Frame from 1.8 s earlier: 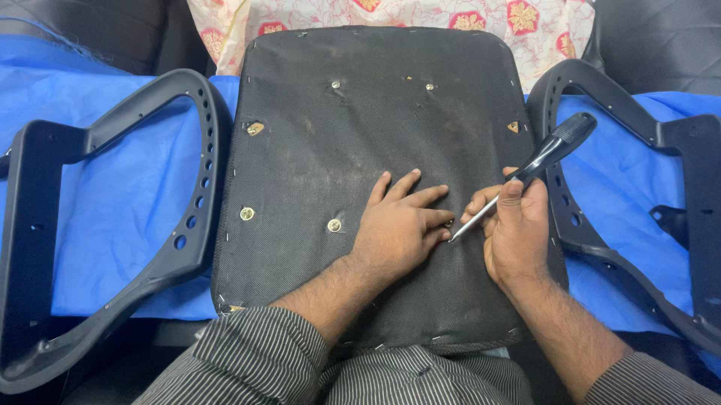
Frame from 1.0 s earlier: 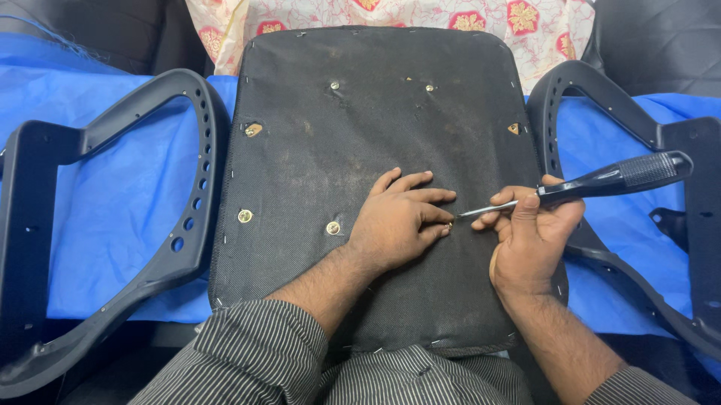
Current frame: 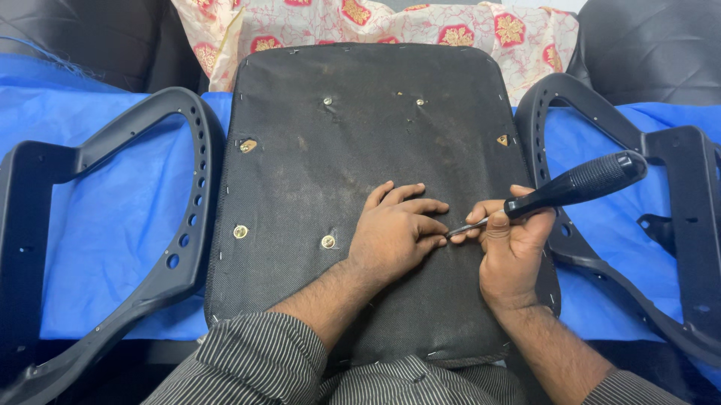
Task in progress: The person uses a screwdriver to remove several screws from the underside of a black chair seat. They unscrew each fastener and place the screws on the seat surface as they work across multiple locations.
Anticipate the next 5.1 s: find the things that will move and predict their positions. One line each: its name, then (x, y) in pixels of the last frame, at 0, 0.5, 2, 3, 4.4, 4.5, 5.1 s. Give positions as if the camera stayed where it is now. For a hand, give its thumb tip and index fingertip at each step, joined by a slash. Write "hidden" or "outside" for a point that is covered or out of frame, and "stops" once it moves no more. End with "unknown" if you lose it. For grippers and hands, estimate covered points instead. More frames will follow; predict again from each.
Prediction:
black-handled screwdriver: (550, 195) (521, 191) (514, 196) (506, 187) (514, 183) (513, 184) (519, 180)
right hand: (495, 213)/(512, 192) (471, 216)/(478, 195) (526, 204)/(574, 161) (522, 190)/(560, 143) (454, 225)/(461, 208) (455, 226)/(459, 210) (452, 223)/(456, 212)

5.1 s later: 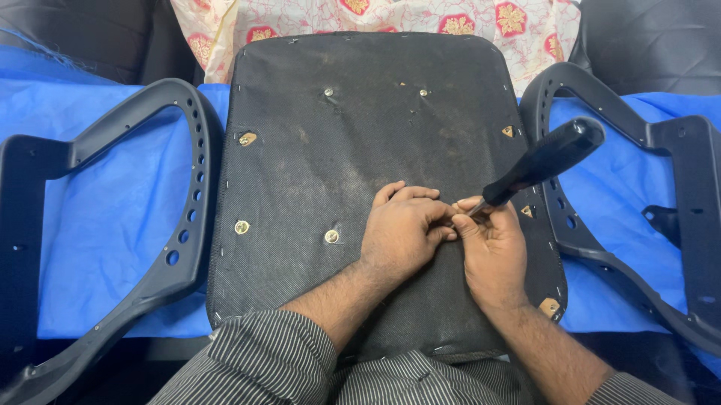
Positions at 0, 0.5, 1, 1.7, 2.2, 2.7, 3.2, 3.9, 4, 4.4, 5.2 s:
black-handled screwdriver: (526, 172) (513, 169) (522, 175) (529, 172) (503, 173) (527, 181) (532, 168) (536, 166) (537, 171) (520, 182) (521, 182)

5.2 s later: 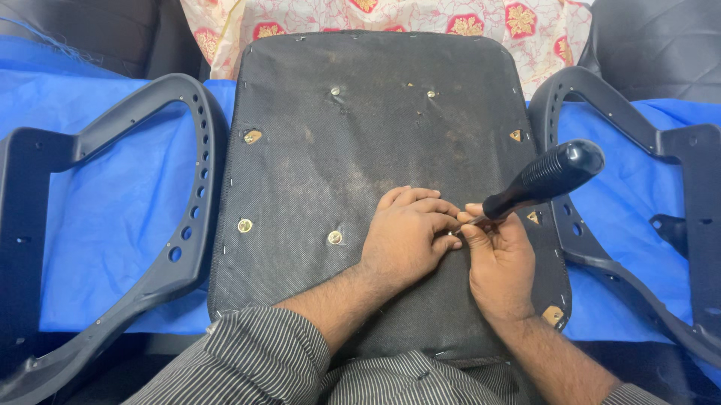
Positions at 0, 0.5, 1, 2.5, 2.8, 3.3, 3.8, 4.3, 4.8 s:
black-handled screwdriver: (528, 188) (542, 190) (543, 181) (539, 182) (540, 176) (537, 172) (537, 184) (527, 164) (537, 172)

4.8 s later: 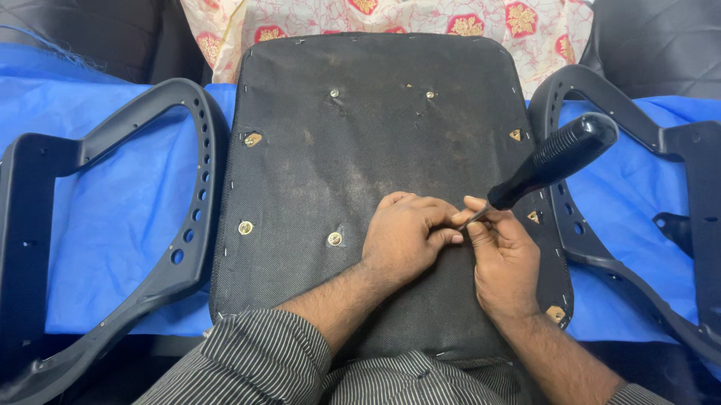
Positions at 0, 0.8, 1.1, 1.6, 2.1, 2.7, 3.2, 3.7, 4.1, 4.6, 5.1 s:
black-handled screwdriver: (536, 171) (538, 170) (541, 168) (536, 165) (549, 182) (542, 171) (533, 167) (504, 182) (474, 213) (517, 179) (542, 166)
left hand: (465, 235)/(458, 223) (461, 240)/(460, 221) (467, 241)/(452, 228) (463, 239)/(464, 219) (464, 245)/(445, 232) (464, 237)/(446, 232) (460, 239)/(459, 224) (463, 236)/(449, 225) (454, 232)/(445, 226) (463, 236)/(461, 224) (466, 238)/(450, 231)
right hand: (472, 225)/(466, 206) (472, 224)/(472, 200) (465, 225)/(466, 209) (475, 222)/(471, 199) (465, 225)/(464, 205) (462, 226)/(466, 200) (466, 225)/(476, 195) (467, 226)/(464, 206) (452, 233)/(453, 220) (469, 224)/(460, 217) (465, 224)/(467, 206)

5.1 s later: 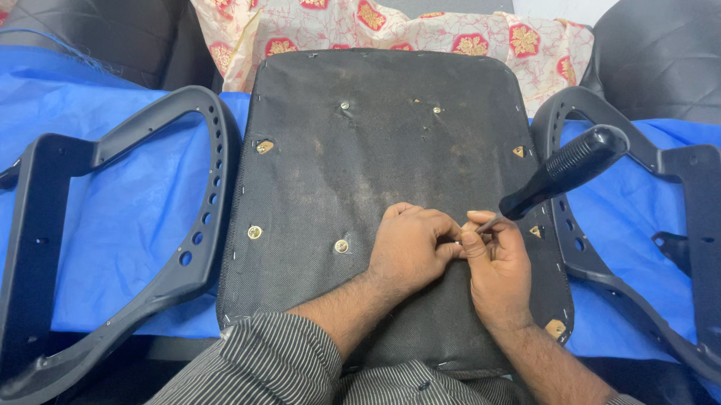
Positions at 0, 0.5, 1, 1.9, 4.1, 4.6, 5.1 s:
black-handled screwdriver: (545, 182) (539, 193) (539, 197) (535, 197) (535, 178) (540, 180) (558, 196)
left hand: (470, 249)/(454, 242) (472, 254)/(461, 238) (469, 250)/(454, 241) (470, 251)/(459, 239) outside (452, 254)/(450, 237) (468, 248)/(447, 243)

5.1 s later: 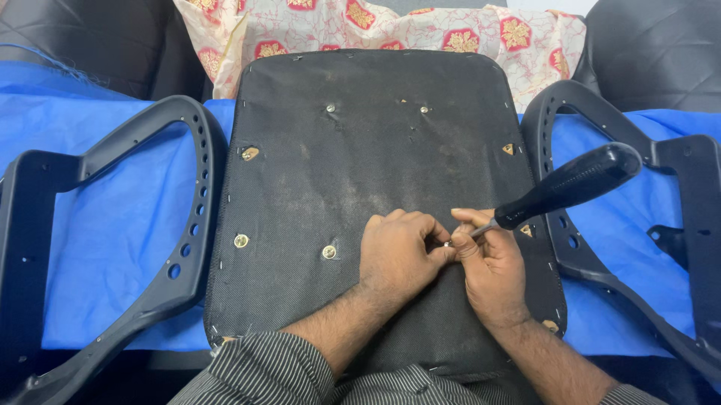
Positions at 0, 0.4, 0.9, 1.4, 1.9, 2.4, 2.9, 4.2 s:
black-handled screwdriver: (546, 195) (530, 185) (521, 172) (516, 168) (513, 174) (520, 182) (516, 183) (498, 180)
left hand: (458, 250)/(437, 245) (455, 247)/(451, 241) (461, 255)/(443, 237) (457, 249)/(438, 245) (453, 251)/(451, 238) (454, 249)/(437, 246) (460, 249)/(446, 236) (449, 245)/(440, 240)

